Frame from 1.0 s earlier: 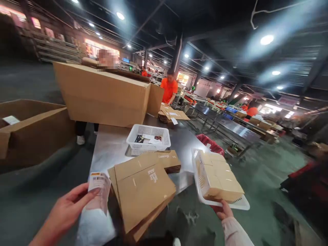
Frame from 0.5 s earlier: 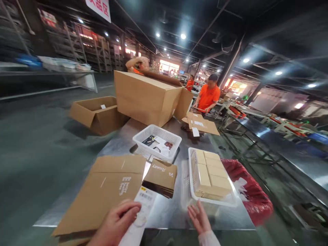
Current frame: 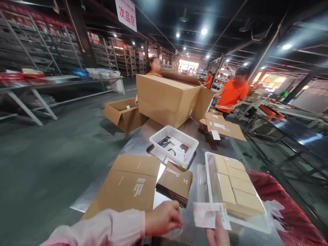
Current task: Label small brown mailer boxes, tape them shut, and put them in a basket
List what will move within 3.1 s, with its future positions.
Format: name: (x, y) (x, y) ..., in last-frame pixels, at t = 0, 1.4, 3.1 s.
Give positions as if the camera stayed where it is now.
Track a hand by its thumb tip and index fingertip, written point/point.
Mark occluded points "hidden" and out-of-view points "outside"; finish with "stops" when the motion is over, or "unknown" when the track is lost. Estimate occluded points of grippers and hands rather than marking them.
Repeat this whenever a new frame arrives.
white printed paper slips: (211, 215) (128, 170) (126, 163)
pen: hidden (168, 135) (134, 152)
left hand: (181, 224)/(181, 228) (130, 172)/(132, 171) (129, 164)/(129, 164)
right hand: (215, 209)/(209, 209) (169, 137)/(170, 137) (126, 154)/(127, 158)

